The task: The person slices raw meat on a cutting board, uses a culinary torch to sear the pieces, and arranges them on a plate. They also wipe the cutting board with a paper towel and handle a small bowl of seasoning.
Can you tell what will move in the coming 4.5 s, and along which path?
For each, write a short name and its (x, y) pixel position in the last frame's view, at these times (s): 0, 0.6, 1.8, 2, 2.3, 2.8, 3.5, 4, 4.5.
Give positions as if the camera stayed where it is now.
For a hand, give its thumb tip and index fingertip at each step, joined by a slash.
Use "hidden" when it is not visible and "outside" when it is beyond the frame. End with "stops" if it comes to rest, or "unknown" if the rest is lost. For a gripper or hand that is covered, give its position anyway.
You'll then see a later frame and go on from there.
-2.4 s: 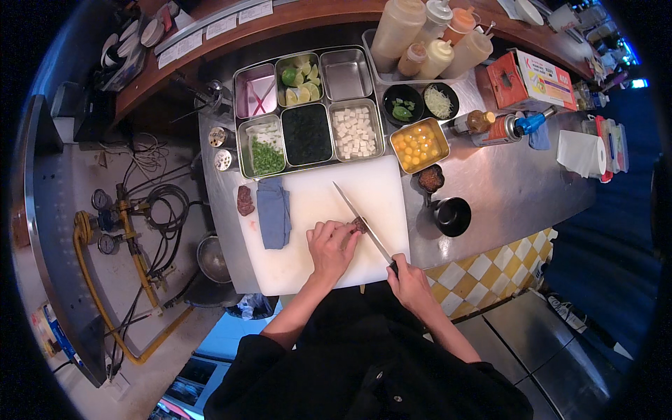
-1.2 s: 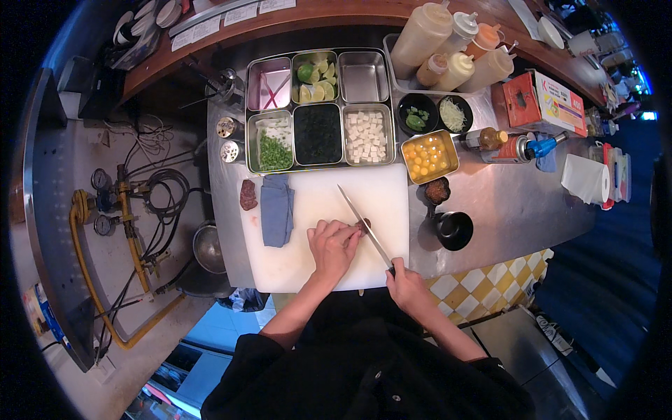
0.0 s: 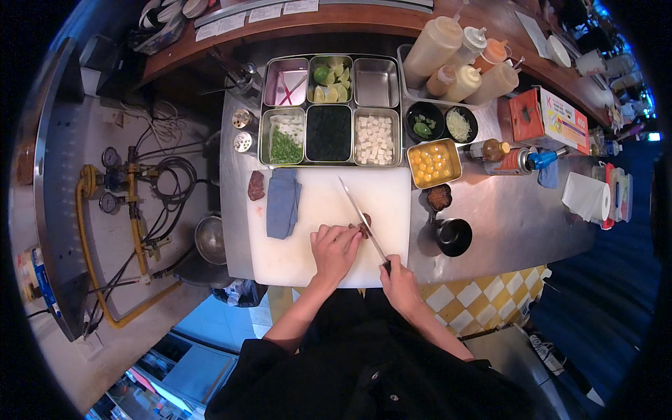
chef's knife with black handle: (369, 230) (394, 235) (400, 247) (402, 248) (402, 249) (406, 249) (348, 201) (337, 189) (337, 189)
left hand: (360, 237)/(357, 229) (358, 237)/(349, 222) (360, 239)/(352, 223) (359, 238)/(351, 223) (360, 237)/(352, 222) (357, 238)/(349, 219) (337, 252)/(327, 237) (326, 239)/(320, 226) (353, 237)/(353, 220)
right hand: (381, 269)/(389, 261) (415, 262)/(416, 255) (422, 276)/(427, 266) (423, 278)/(428, 269) (422, 279)/(428, 273) (423, 281)/(429, 274) (392, 223)/(386, 208) (378, 217)/(378, 198) (373, 230)/(373, 218)

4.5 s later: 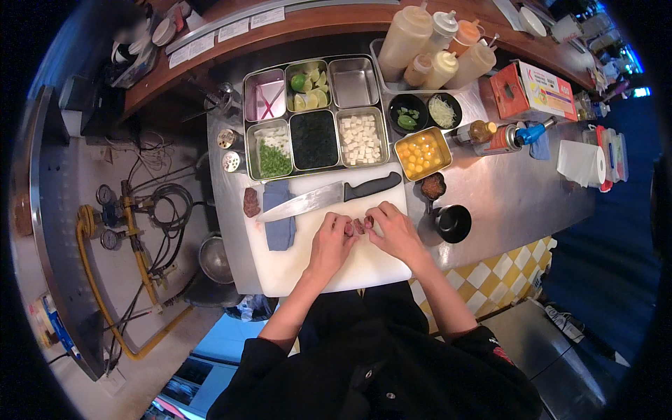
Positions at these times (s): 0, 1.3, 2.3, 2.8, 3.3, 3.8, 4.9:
red meat, cut into slices: (358, 226) hidden (453, 221) stops
blue culinary torch on gas canister: (508, 138) (508, 138) (508, 138) (508, 138) (508, 138) (525, 185) (493, 291)
left hand: (354, 238)/(351, 222) (439, 224)/(444, 218) (305, 244)/(297, 236) (279, 246)/(274, 234) (311, 258)/(280, 232) (453, 282)/(450, 263) (392, 273)/(384, 298)
right hand: (372, 229)/(370, 217) (454, 226)/(456, 217) (475, 209)/(478, 196) (283, 235)/(276, 225) (486, 164)/(524, 161) (510, 185)/(540, 163) (485, 295)/(477, 258)

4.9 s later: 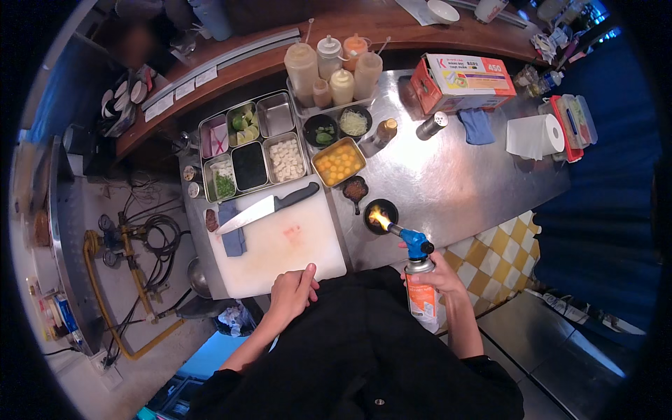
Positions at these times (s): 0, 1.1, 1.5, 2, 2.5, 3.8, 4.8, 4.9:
blue culinary torch on gas canister: (421, 278) (423, 269) (425, 269) (421, 271) (450, 302) (401, 291) (390, 282) (390, 282)
left hand: (311, 264)/(315, 290) (310, 253)/(313, 275) (309, 250)/(312, 272) (309, 250)/(311, 272) (422, 300)/(431, 280) (374, 313)/(378, 293) (382, 268)/(376, 255) (383, 268)/(376, 255)
right hand: (409, 282)/(401, 248) (417, 254)/(407, 244) (419, 254)/(409, 245) (412, 258)/(406, 248) (440, 307)/(438, 275) (380, 295)/(398, 267) (370, 288)/(380, 254) (370, 288)/(380, 254)

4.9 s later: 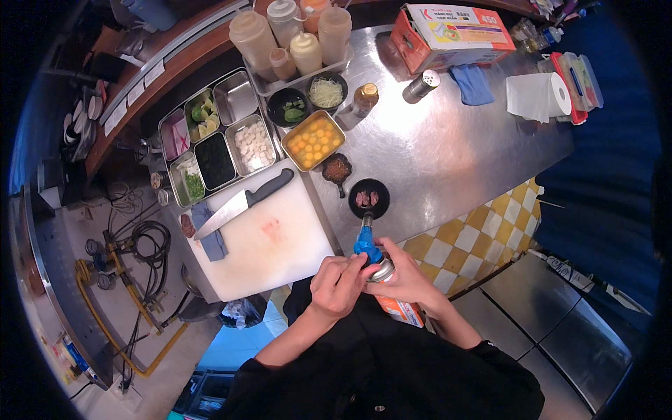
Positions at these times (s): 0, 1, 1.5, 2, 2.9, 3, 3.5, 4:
blue culinary torch on gas canister: (384, 278) (382, 277) (380, 275) (377, 275) (381, 276) (383, 277) (382, 277) (433, 281)
left hand: (375, 266)/(364, 255) (372, 264)/(359, 250) (370, 262)/(356, 248) (368, 266)/(354, 252) (373, 267)/(360, 254) (374, 267)/(363, 253) (369, 267)/(360, 255) (410, 304)/(430, 291)
right hand: (362, 287)/(371, 245) (359, 286)/(372, 244) (357, 285)/(371, 244) (355, 287)/(365, 244) (358, 288)/(368, 246) (359, 287)/(370, 246) (358, 290)/(368, 248) (410, 292)/(415, 246)

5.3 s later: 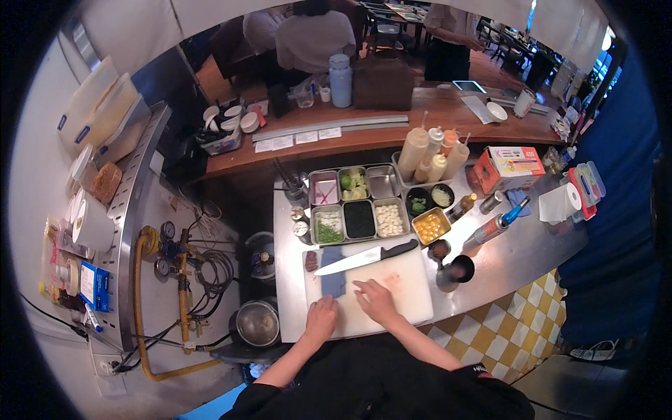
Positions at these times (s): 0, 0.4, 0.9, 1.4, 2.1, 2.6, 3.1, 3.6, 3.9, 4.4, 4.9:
left hand: (332, 314)/(333, 305) (335, 304)/(335, 295) (335, 307)/(334, 299) (334, 293)/(334, 289) (349, 295)/(348, 288) (352, 305)/(349, 285) (352, 304)/(348, 284) (343, 314)/(338, 302) (294, 325)/(281, 319) (279, 322)/(278, 323) (279, 327)/(279, 328)
right hand: (360, 293)/(360, 284) (347, 297)/(347, 290) (345, 296)/(344, 285) (340, 287)/(344, 279) (371, 292)/(373, 289) (427, 287)/(434, 285) (446, 262)/(462, 256) (453, 262)/(482, 250) (453, 264)/(482, 248) (453, 262)/(478, 250) (463, 281)/(475, 264)

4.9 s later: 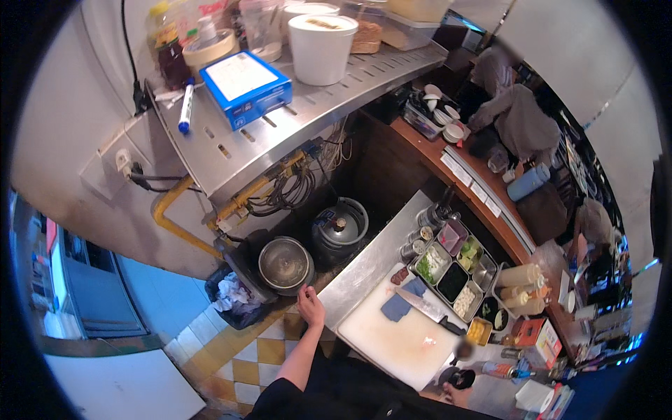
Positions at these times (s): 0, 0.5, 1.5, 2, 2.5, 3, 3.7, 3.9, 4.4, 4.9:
chef's knife with black handle: (432, 312) (432, 312) (432, 312) (432, 312) (432, 312) (432, 312) (428, 312) (426, 312) (442, 382) (415, 356)
whole dark red chunk of meat: (399, 276) (399, 276) (399, 276) (399, 276) (399, 276) (399, 276) (399, 276) (400, 275) (411, 304) (406, 346)
small black bowl: (463, 379) (463, 380) (468, 383) (468, 396) (475, 392) stops
left hand: (309, 288)/(305, 286) (310, 290)/(308, 288) (300, 287)/(299, 286) (301, 283)/(298, 283) (305, 287)/(291, 280) (382, 314)/(382, 310) (387, 276)/(383, 270) (386, 277)/(381, 272) (397, 303)/(395, 299) (396, 339)/(399, 334)
right hand: (445, 387)/(461, 384) (449, 390)/(459, 384) (449, 386)/(467, 388) (453, 393)/(466, 400) (437, 402)/(450, 408) (412, 353)/(418, 346) (441, 334)/(450, 324) (435, 332)/(443, 323) (424, 400)/(434, 396) (392, 382)/(395, 378)

